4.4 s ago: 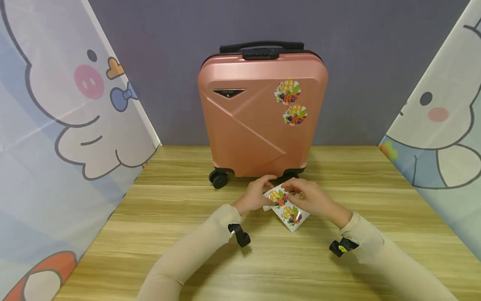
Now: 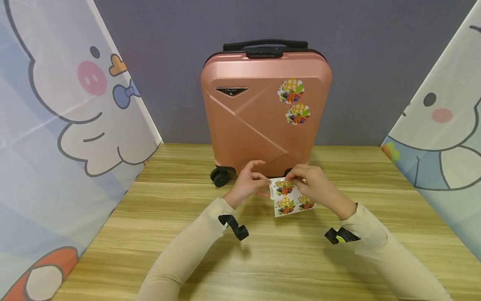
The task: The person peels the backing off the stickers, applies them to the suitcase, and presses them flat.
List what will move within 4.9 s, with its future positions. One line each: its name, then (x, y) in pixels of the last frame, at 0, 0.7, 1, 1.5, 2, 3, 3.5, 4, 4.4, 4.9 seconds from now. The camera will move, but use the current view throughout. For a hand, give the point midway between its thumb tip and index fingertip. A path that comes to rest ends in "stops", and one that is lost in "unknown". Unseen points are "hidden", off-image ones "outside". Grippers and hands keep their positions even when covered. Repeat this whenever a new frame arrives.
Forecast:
white sticker backing sheet: (290, 197) (285, 196) (286, 202) (285, 207) (279, 206) stops
round fruit sticker: (284, 187) (288, 188) (291, 187) (288, 187) (288, 184) (284, 177) (282, 178) (278, 166) (277, 152) (274, 138)
round fruit sticker: (286, 206) (281, 206) (280, 212) (282, 216) (274, 211) (270, 213) stops
left hand: (269, 172) (263, 177) (261, 183) (259, 190) (256, 194) (275, 183) (273, 183) (271, 168) (268, 155) (264, 141)
right hand: (290, 183) (293, 183) (294, 181) (295, 180) (296, 178) (292, 171) (290, 173) (287, 158) (285, 143) (282, 128)

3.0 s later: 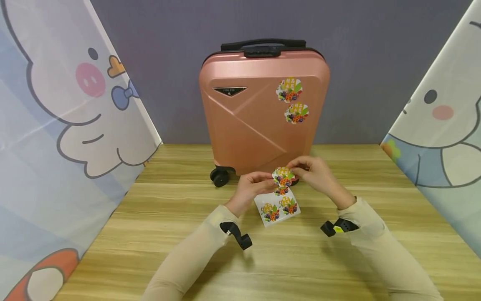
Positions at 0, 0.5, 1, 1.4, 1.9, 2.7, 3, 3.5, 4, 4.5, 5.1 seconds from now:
round fruit sticker: (283, 176) (281, 178) (278, 166) (276, 151) (273, 138) (268, 125) (268, 119) (268, 116) stops
left hand: (274, 182) (272, 183) (270, 167) (268, 155) (263, 141) (258, 129) (256, 127) (256, 128) (254, 127) (254, 126) (251, 127)
right hand: (291, 171) (289, 173) (286, 157) (284, 143) (281, 128) (282, 113) (280, 108) (277, 108) (279, 107) (285, 97) (275, 99)

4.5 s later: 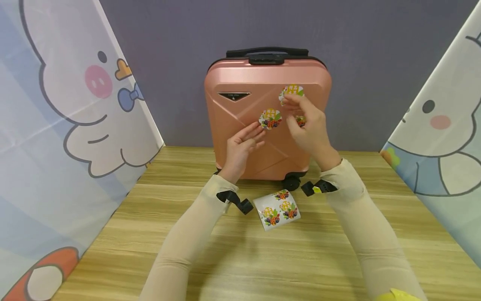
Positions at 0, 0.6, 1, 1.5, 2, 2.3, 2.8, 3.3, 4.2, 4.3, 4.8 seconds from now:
left hand: (257, 130) (254, 130) (253, 131) (253, 133) (264, 159) (269, 176) (268, 190) (269, 196) (273, 193) (273, 193) (275, 190)
right hand: (288, 102) (279, 104) (266, 115) (271, 134) (286, 155) (290, 170) (291, 187) (294, 191) (283, 191) (283, 192) (287, 190)

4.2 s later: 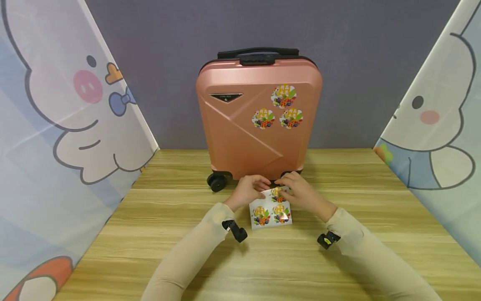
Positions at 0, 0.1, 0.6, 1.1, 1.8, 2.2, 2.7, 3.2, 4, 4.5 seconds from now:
round fruit sticker: (278, 195) (278, 195) (280, 192) (281, 192) (281, 192) (280, 191) (281, 192) (281, 190) (281, 185) (280, 181)
round fruit sticker: (261, 216) (261, 215) (270, 217) (269, 217) (273, 218) (273, 217) (272, 219) (273, 216) (265, 226) (260, 224)
left hand: (269, 193) (269, 193) (271, 190) (270, 188) (269, 188) (269, 187) (265, 187) (261, 188) (260, 197) (260, 197)
right hand: (278, 191) (279, 191) (282, 189) (283, 191) (283, 190) (282, 188) (283, 188) (285, 184) (285, 182) (285, 176)

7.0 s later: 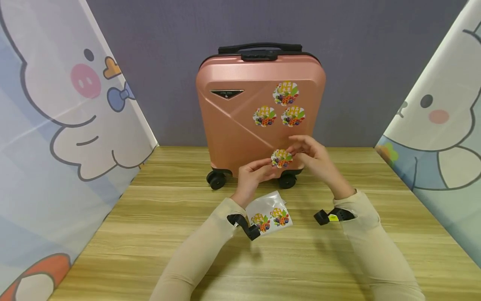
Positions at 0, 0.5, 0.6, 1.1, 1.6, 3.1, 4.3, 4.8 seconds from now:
round fruit sticker: (282, 158) (285, 150) (286, 148) (288, 142) stops
left hand: (273, 163) (277, 160) (278, 159) (281, 156) (282, 153) (276, 152) (248, 199) (252, 206)
right hand: (295, 146) (300, 138) (301, 137) (306, 132) (308, 133) (289, 134) (280, 172) (275, 195)

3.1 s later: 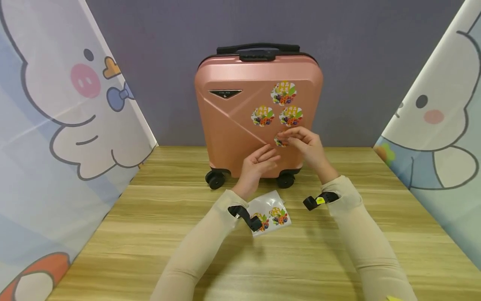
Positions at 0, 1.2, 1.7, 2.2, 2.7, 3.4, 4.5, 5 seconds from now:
white sticker backing sheet: (268, 213) (268, 213) (267, 213) (268, 207) (270, 201) (271, 196) (271, 199) (271, 200)
round fruit sticker: (260, 222) (260, 222) (259, 222) (257, 215) (262, 209) (262, 205) (268, 208) (270, 207)
left hand: (274, 152) (246, 198) (250, 205) (255, 197) (258, 188) (259, 181) (254, 186) (252, 186)
right hand: (287, 134) (279, 171) (274, 194) (268, 206) (265, 208) (264, 204) (271, 207) (273, 205)

